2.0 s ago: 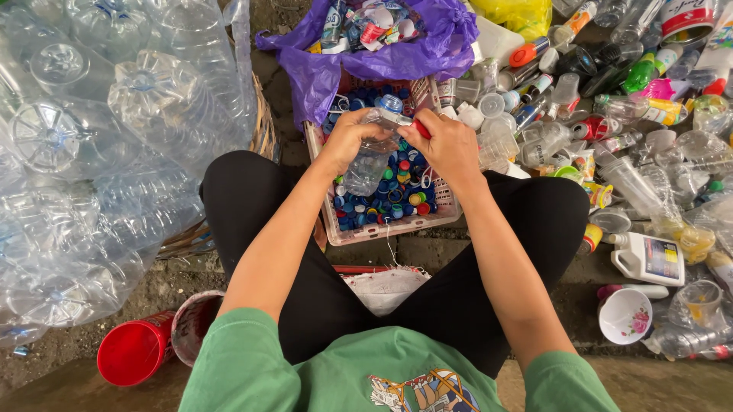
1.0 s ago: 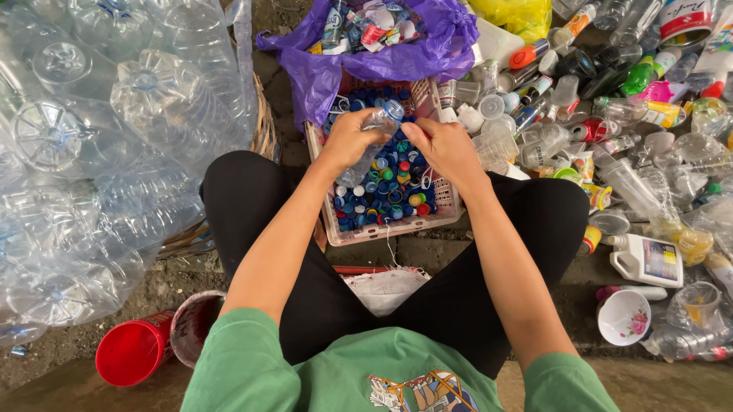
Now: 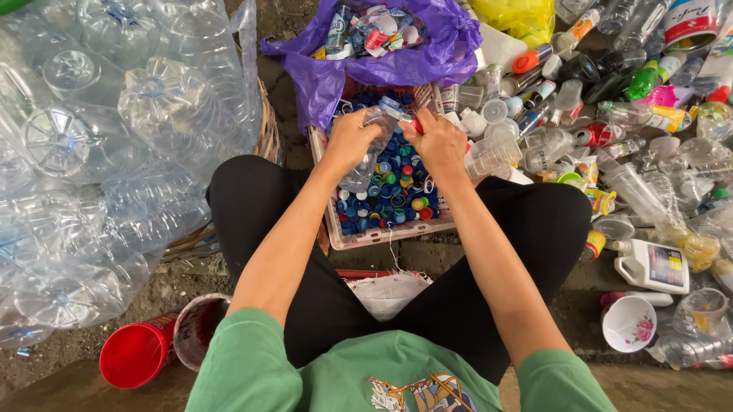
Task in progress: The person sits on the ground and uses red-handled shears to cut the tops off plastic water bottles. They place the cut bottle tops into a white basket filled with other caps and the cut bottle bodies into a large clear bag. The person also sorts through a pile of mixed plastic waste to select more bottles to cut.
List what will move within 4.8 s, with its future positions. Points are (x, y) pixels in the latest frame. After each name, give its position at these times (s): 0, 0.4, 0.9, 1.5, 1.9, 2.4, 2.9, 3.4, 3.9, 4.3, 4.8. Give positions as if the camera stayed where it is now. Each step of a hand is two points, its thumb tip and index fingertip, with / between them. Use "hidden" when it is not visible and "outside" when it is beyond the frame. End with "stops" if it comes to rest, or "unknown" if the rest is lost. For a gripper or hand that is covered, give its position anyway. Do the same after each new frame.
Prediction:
small clear plastic water bottle: (368, 153) (365, 151) (364, 151) (360, 150) (358, 149) (370, 125) (366, 145) (364, 148) (350, 131) (366, 135) (368, 138)
red-handled utility knife: (417, 126) (416, 126) (414, 126) (423, 125) (420, 129) (414, 131) (417, 126) (416, 128) (455, 106) hidden hidden
left hand: (384, 132)/(385, 123) (382, 136)/(385, 116) (383, 133)/(383, 114) (373, 136)/(377, 120) (371, 135)/(378, 112) (374, 132)/(379, 106) (377, 136)/(386, 113) (373, 134)/(382, 122) (356, 123)/(358, 104) (376, 117)/(378, 101) (378, 123)/(380, 109)
right hand: (398, 126)/(422, 123) (404, 128)/(416, 139) (395, 126)/(418, 123) (405, 127)/(426, 122) (401, 130)/(422, 126) (396, 130)/(411, 131) (400, 127)/(419, 122) (401, 128)/(417, 126) (442, 99)/(459, 110) (421, 101)/(418, 106) (402, 121)/(405, 120)

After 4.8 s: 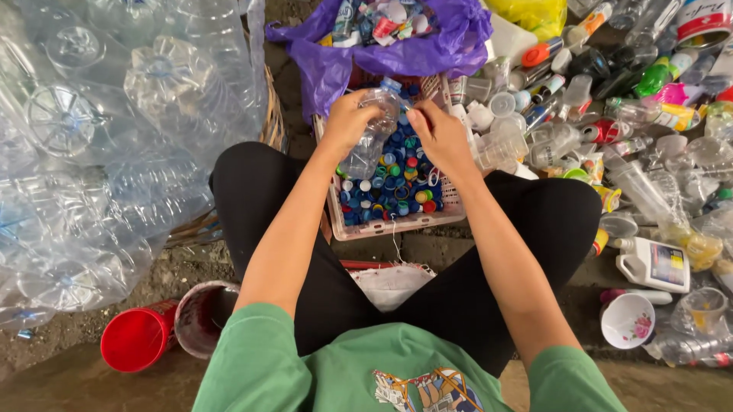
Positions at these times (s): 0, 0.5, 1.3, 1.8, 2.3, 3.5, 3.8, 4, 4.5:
small clear plastic water bottle: (373, 129) (371, 134) (377, 134) (370, 134) (370, 137) (408, 98) (406, 101) (407, 100) (425, 90)
red-handled utility knife: hidden hidden (427, 109) (423, 116) (422, 113) (446, 124) (446, 123) (445, 122) (454, 127)
left hand: (384, 114)/(386, 100) (386, 124)/(390, 104) (387, 123)/(394, 107) (378, 121)/(388, 111) (377, 116)/(383, 107) (405, 108)/(404, 102) (405, 114)/(399, 115) (405, 114)/(400, 117) (410, 121)/(406, 122)
right hand: (409, 113)/(411, 111) (407, 115)/(413, 118) (409, 110)/(433, 105) (407, 117)/(424, 116) (404, 113)/(428, 110) (417, 108)/(426, 113) (413, 111)/(424, 113) (413, 110)/(422, 112) (434, 102)/(446, 116)

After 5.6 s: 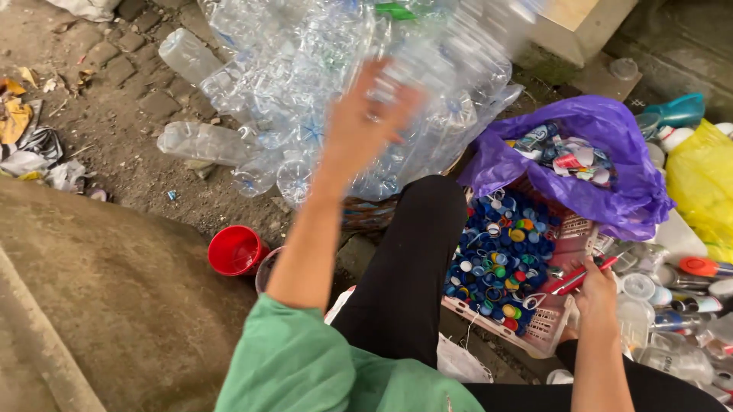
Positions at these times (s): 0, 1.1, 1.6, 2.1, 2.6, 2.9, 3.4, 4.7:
red-handled utility knife: (584, 274) (623, 255) (608, 255) (659, 232) (646, 217) (645, 217) (644, 222) (660, 222)
right hand: (591, 257)/(591, 256) (666, 252)/(624, 235) (613, 246)/(611, 240) (621, 238)/(717, 236) (618, 228)/(688, 219) (607, 225)/(698, 219) (611, 233)/(705, 228) (629, 234)/(716, 228)

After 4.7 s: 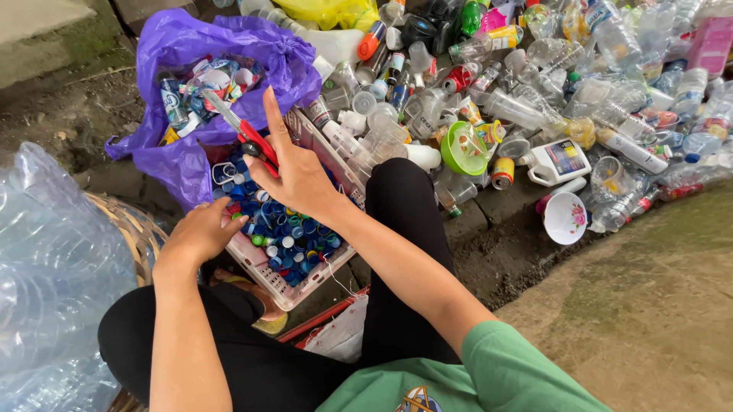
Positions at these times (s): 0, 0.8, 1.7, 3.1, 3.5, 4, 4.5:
red-handled utility knife: (247, 133) (245, 139) (245, 142) (237, 141) (241, 122) (289, 187) (284, 178)
right hand: (252, 162)/(272, 94) (247, 166)/(263, 93) (248, 172)/(258, 105) (243, 166)/(255, 98) (254, 150)/(245, 111) (305, 197)/(297, 180) (301, 189)/(292, 171)

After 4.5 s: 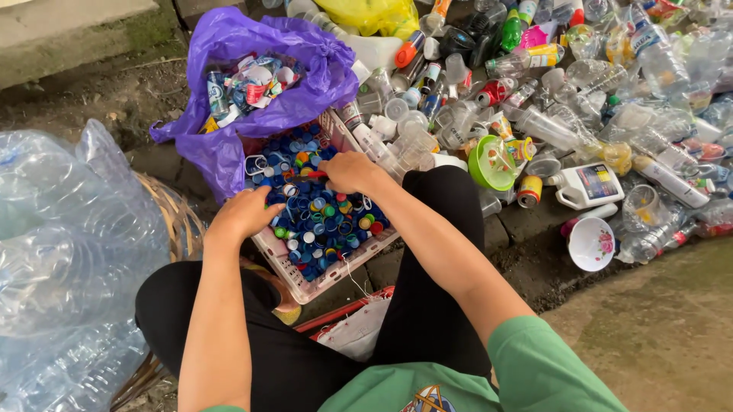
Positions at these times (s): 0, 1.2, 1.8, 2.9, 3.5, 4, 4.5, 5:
red-handled utility knife: (314, 174) (294, 141) (296, 141) (295, 145) (289, 147) (290, 146) (289, 150) (270, 168)
left hand: (281, 209)/(268, 192) (290, 212)/(273, 196) (289, 213)/(273, 197) (306, 205)/(285, 188) (291, 216)/(270, 193) (296, 217)/(272, 196) (306, 206)/(278, 190) (303, 206)/(280, 201)
right hand: (329, 185)/(322, 167) (288, 148)/(292, 134) (290, 146)/(293, 134) (285, 151)/(290, 136) (282, 156)/(286, 140) (282, 156)/(287, 140) (281, 159)/(286, 144) (270, 180)/(267, 159)

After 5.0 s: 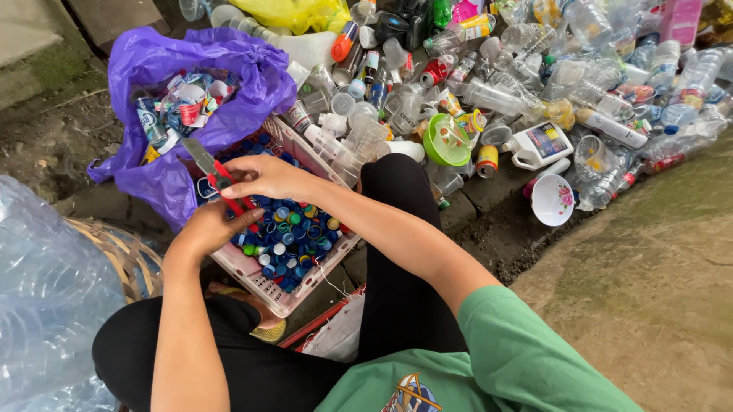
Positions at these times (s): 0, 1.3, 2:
red-handled utility knife: (222, 183) (235, 173) (267, 185)
left hand: (264, 217)/(242, 214) (255, 185)/(246, 216) (273, 197)/(265, 209)
right hand: (222, 196)/(217, 174) (309, 125)/(303, 122) (333, 17)/(342, 15)

